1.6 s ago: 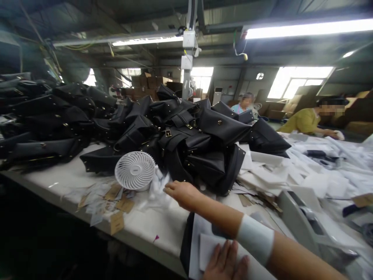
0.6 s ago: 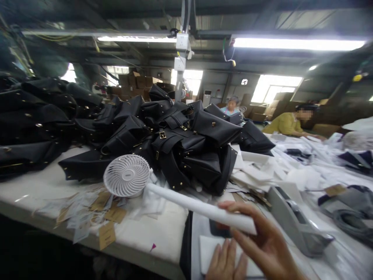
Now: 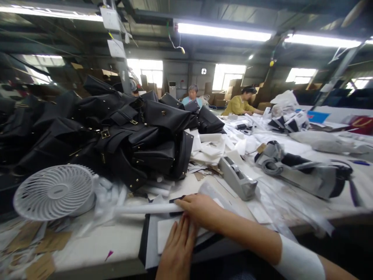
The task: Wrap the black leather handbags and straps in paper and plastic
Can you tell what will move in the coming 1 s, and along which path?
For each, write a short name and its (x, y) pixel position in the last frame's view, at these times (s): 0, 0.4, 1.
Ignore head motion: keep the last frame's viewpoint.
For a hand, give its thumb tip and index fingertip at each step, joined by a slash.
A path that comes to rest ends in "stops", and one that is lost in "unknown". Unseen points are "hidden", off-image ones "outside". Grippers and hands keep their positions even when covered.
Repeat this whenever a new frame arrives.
long white wrapping strip: (153, 208) (184, 201) (208, 181)
right hand: (185, 212)/(175, 202) (236, 211)/(223, 197) (241, 212)/(232, 197)

